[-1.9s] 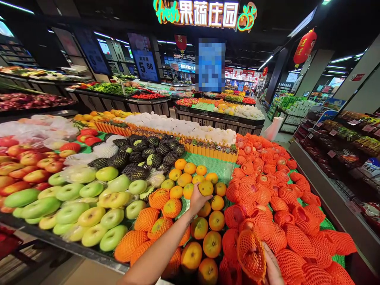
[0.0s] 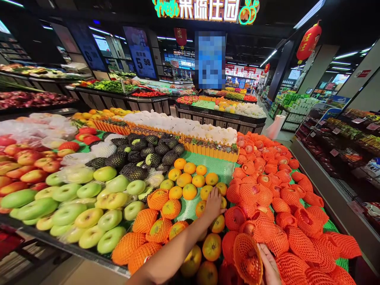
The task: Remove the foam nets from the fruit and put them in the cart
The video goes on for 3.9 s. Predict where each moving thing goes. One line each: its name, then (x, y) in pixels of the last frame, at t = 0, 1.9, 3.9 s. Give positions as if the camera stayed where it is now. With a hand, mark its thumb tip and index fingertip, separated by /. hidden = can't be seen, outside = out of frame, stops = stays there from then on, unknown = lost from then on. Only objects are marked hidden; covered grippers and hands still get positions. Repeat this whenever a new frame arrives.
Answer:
left hand: (224, 209)/(221, 196) (188, 205)/(195, 189) (197, 200)/(197, 185)

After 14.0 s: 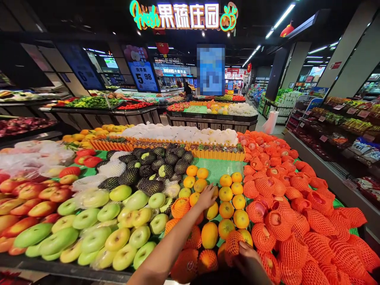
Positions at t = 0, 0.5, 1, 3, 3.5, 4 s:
orange foam net: (234, 243) (233, 243) (234, 242) (234, 241) (233, 242) (244, 234)
left hand: (215, 196)/(217, 188) (214, 219)/(209, 200) (216, 212)/(211, 200) (215, 249)/(210, 220) (212, 254)/(210, 223) (207, 232)/(207, 230)
right hand: (236, 259)/(231, 255) (236, 255)/(231, 253) (235, 255)/(231, 252) (236, 252)/(230, 249) (235, 252)/(232, 252) (246, 240)/(247, 250)

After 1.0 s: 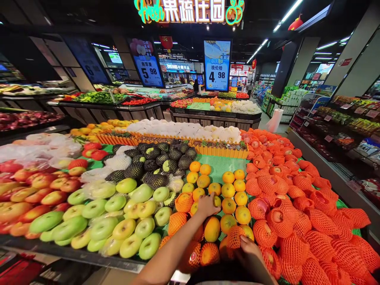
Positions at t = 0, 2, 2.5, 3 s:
orange foam net: (235, 237) (235, 236) (234, 237) (245, 229)
left hand: (218, 208)/(213, 195) (217, 243)/(212, 216) (213, 247)/(212, 218) (210, 226)/(210, 225)
right hand: (236, 249)/(232, 247) (237, 247)/(232, 244) (236, 247)/(233, 246) (247, 235)/(248, 246)

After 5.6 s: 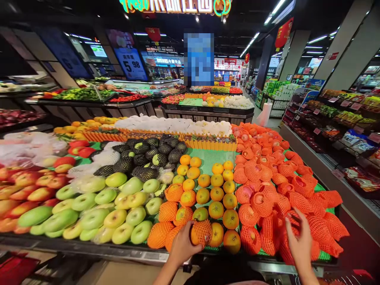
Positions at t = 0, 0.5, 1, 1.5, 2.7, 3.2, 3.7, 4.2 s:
orange foam net with label: (201, 233) (198, 224) (194, 215) (180, 215) (228, 226) (258, 215) (246, 213) (245, 213)
yellow-green orange: (200, 234) (197, 225) (192, 215) (178, 216) (212, 228) (198, 207) stops
greenish orange: (201, 215) (200, 216) (200, 217) (199, 218) hidden (199, 232) stops
left hand: (197, 242)/(195, 224) (193, 231)/(192, 216) (189, 217)/(189, 208) (179, 221)/(170, 213) (217, 242)/(215, 217) (202, 215)/(199, 200) unknown

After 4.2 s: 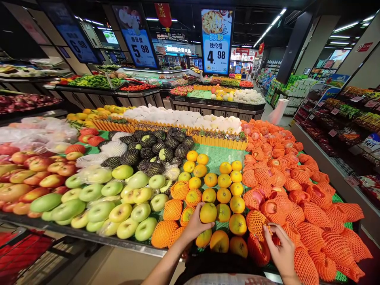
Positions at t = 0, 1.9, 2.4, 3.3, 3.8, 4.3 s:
left hand: (213, 223)/(208, 206) (219, 221)/(213, 204) (212, 220)/(209, 205) (216, 231)/(227, 211) (222, 205)/(225, 194) (221, 211)/(226, 192)
right hand: (265, 229)/(266, 234) (265, 236)/(266, 243) (263, 235)/(264, 242) (264, 236)/(265, 244) (262, 230)/(263, 238) (265, 233)/(265, 240)

